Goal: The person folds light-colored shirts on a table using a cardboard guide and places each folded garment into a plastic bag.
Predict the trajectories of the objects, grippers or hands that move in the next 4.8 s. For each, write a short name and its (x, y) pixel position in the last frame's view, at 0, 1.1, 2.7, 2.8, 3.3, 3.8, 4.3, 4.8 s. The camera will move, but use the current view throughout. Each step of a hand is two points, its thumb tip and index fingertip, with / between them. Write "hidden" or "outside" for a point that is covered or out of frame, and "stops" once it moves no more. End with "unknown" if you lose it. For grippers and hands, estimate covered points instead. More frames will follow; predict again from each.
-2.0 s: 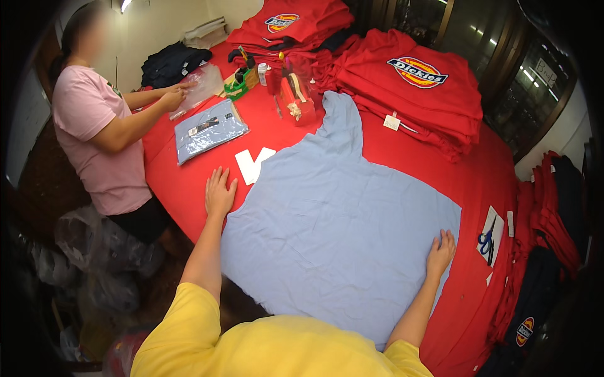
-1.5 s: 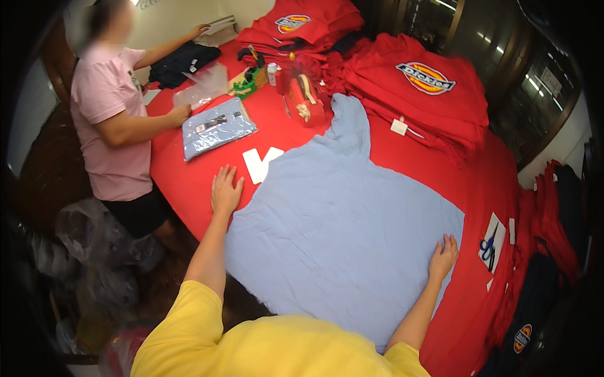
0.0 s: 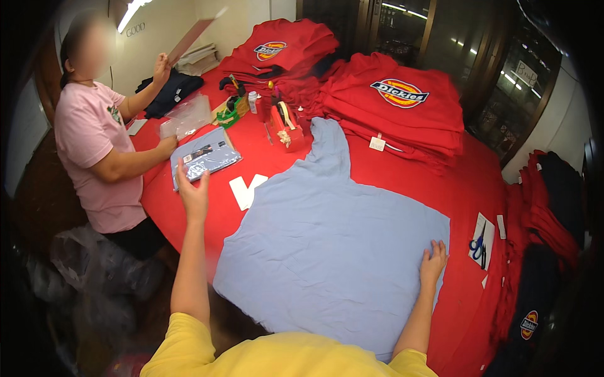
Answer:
light blue shirt: (328, 247) (328, 247) (328, 247) (337, 260) (333, 261) (329, 280) (336, 282) (333, 283)
cardboard folding guide: (191, 40) (357, 166) (279, 232) (282, 231) (270, 248) (244, 224) stops
left hand: (207, 172)/(182, 160) (229, 226)/(221, 207) (290, 246)/(274, 221) (292, 246)/(277, 221) (278, 245)/(266, 224) (266, 245)/(277, 232) (267, 243)/(264, 239) (259, 253)/(267, 236)
right hand: (429, 252)/(435, 242) (372, 223)/(375, 202) (335, 180)/(341, 169) (341, 178)/(346, 171) (274, 230)/(275, 211) (323, 263)/(305, 251) (442, 302)/(446, 293) (420, 279)/(435, 266)

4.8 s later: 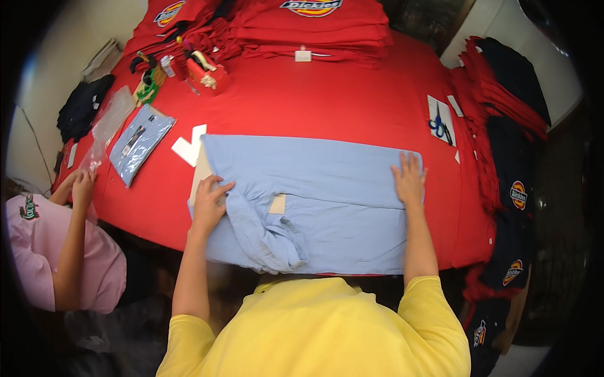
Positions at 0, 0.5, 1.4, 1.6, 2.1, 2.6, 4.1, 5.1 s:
light blue shirt: (311, 203) (294, 205) (285, 206) (254, 194) (309, 182) (317, 171) (286, 169) (315, 175)
left hand: (228, 202)/(228, 181) (229, 201)/(228, 190) (212, 159)/(223, 176) (204, 152)/(222, 166) (225, 172)/(219, 166) (215, 163)/(208, 165) (260, 188)/(247, 166) (291, 181)/(282, 157)
right hand: (393, 168)/(403, 152) (290, 260)/(279, 239) (244, 283)/(262, 292) (286, 139)/(261, 139) (401, 245)/(404, 238) (416, 162)/(418, 161) (321, 179)/(308, 177) (413, 189)/(424, 182)

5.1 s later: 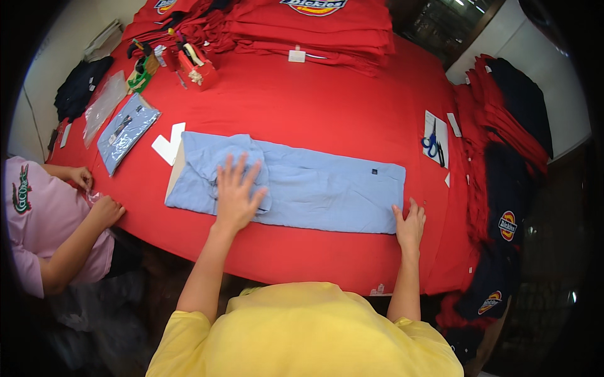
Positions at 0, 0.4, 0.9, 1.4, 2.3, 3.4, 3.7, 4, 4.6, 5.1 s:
light blue shirt: (288, 186) (284, 185) (259, 179) (262, 179) (256, 176) (235, 177) (233, 174) (232, 168) (239, 176) (233, 179)
left hand: (264, 189)/(257, 163) (273, 194)/(270, 171) (270, 199)/(271, 185) (342, 177)/(348, 171) (341, 174)/(341, 166) (280, 181)/(292, 175) (290, 175)/(294, 152) (286, 172)/(294, 140) (299, 166)/(295, 144) (291, 172)/(292, 146)
right hand: (394, 209)/(407, 203) (371, 190)/(379, 181) (342, 190)/(341, 179) (345, 189)/(347, 186) (339, 185)/(340, 186) (319, 161)/(319, 158) (299, 172)/(299, 172) (305, 150)/(305, 151) (297, 185)/(299, 181) (309, 178)/(305, 177)

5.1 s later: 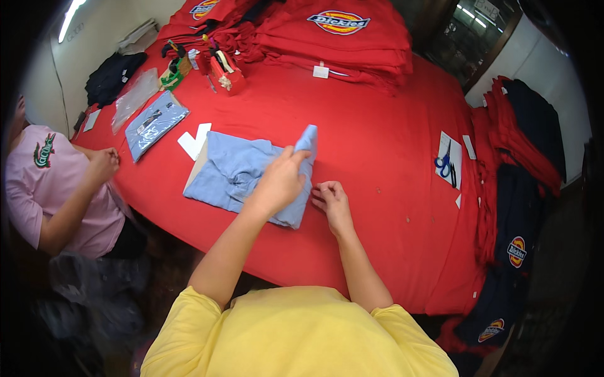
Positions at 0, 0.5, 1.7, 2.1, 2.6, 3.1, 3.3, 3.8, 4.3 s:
light blue shirt: (250, 177) (227, 171) (249, 183) (245, 193) (243, 201) (242, 198) (248, 178) (251, 181) (245, 184)
cardboard folding guide: (197, 164) hidden (241, 232) (241, 249) (241, 249) (228, 244) (219, 218) (181, 207) (181, 207)
left hand: (304, 176)/(307, 153) (198, 163)/(201, 148) (265, 141)/(271, 135) (248, 148)/(239, 147) (237, 168)/(232, 167) (225, 229)/(229, 203) (226, 205)/(221, 182) (214, 203)/(212, 199) (214, 210)/(210, 191)
right hand: (322, 186)/(318, 185) (253, 182)/(254, 170) (258, 177)/(262, 158) (251, 189)/(255, 171) (258, 158)/(262, 153) (246, 214)/(245, 192) (275, 180)/(283, 166) (266, 223)/(273, 223) (262, 229)/(268, 219)

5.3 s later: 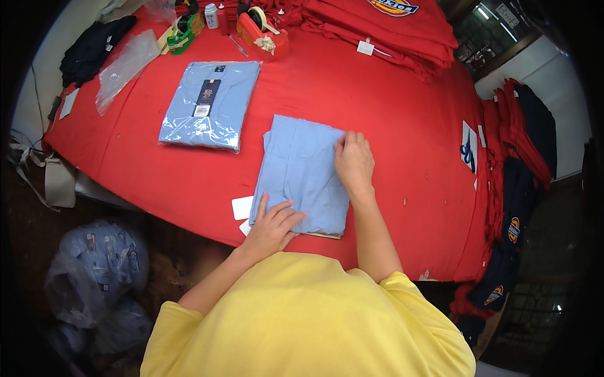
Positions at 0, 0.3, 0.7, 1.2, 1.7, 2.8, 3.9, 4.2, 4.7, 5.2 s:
light blue shirt: (302, 174) (304, 176) (307, 175) (311, 175) (317, 167) (324, 193) stops
clear plastic bag: (160, 11) (160, 11) (160, 11) (160, 11) (160, 11) (160, 11) (160, 11) outside (48, 107) (54, 221)
left hand: (294, 233)/(305, 219) (294, 232)/(297, 228) (291, 233)/(296, 219) (278, 227)/(283, 211) (272, 205)/(270, 188) (282, 163)/(273, 158) (142, 97)/(138, 89) (137, 110)/(136, 103) (81, 111)/(112, 92) (117, 157)/(122, 148)
right hand: (334, 144)/(341, 140) (322, 140)/(326, 125) (309, 233)/(313, 225) (312, 235)/(313, 220) (338, 199)/(326, 190) (328, 167)/(325, 156) (213, 70)/(215, 65) (184, 5)/outside (150, 181)/(145, 176) (161, 265)/(150, 259)

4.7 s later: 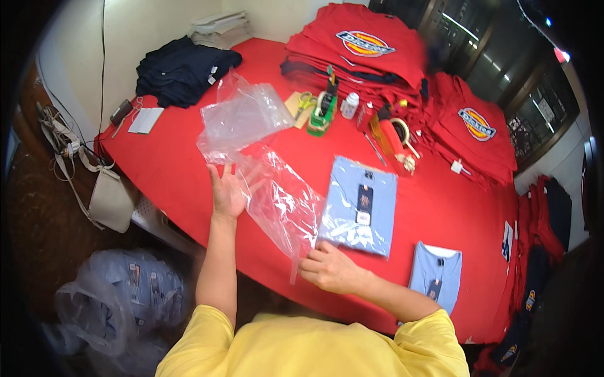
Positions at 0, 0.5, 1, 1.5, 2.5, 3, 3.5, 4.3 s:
light blue shirt: (434, 278) (434, 278) (434, 278) (434, 278) (434, 278) (467, 296) (464, 288) (476, 280)
clear plastic bag: (278, 203) (305, 286) (341, 310) (395, 348) (412, 324) (419, 313) (419, 303) (412, 267)
left hand: (206, 165)/(237, 152) (274, 248)/(278, 237) (305, 289)/(305, 286) (372, 346)/(364, 346) (399, 307)/(394, 289) (397, 288)/(399, 284) (405, 273)/(409, 260) (444, 279)/(445, 270)
right hand: (312, 277)/(306, 272) (311, 349)/(300, 344) (401, 277)/(394, 282) (420, 338)/(416, 336) (442, 316)/(444, 313) (443, 295)/(445, 291) (442, 277)/(445, 273) (448, 286)/(445, 283)

